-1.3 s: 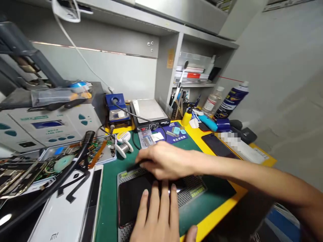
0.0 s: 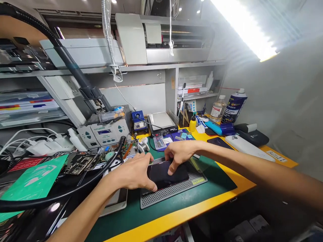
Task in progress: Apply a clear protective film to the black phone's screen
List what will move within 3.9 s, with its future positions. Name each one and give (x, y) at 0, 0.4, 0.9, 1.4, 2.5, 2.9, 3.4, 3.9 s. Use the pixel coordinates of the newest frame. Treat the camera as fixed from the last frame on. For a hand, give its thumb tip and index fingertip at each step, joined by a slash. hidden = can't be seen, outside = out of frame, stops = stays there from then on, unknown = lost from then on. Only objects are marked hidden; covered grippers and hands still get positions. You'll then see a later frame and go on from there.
black phone with red edges: (167, 173) (168, 172) (162, 151) (159, 155) (144, 156) (140, 156) stops
left hand: (156, 186)/(154, 164) (150, 156)/(144, 150) (142, 139)/(167, 142) (135, 141)/(165, 142) (126, 144)/(152, 134) (125, 144)/(150, 133) stops
right hand: (166, 165)/(168, 162) (167, 157)/(169, 159) (164, 151)/(168, 149) (162, 156)/(166, 153) (165, 179)/(158, 176) (160, 179)/(155, 177) stops

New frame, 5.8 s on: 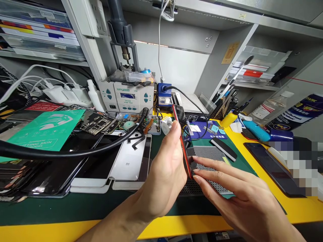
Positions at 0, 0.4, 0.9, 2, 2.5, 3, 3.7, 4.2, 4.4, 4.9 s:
black phone with red edges: (183, 142) (183, 142) (184, 142) (206, 147) (211, 149) (214, 150) (218, 159) (216, 164) (212, 166) (212, 174)
clear plastic film backing: hidden hidden hidden (207, 157) (216, 157) (226, 153) (239, 126) (263, 127) (268, 133) hidden
right hand: (202, 177)/(194, 176) (202, 178)/(194, 175) (206, 176)/(200, 178) (227, 167)/(226, 173) (239, 158)/(246, 164) (247, 151)/(254, 155) (278, 116)/(285, 120) (292, 119)/(283, 121) (285, 131)/(281, 135) (282, 173)/(262, 147)

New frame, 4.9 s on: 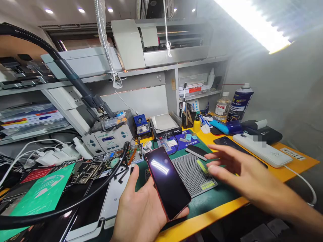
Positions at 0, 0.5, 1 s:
left hand: (144, 164)/(175, 160) (137, 180)/(162, 165) (130, 179)/(160, 167)
right hand: (210, 162)/(207, 145) (180, 202)/(170, 160) (184, 189)/(170, 161)

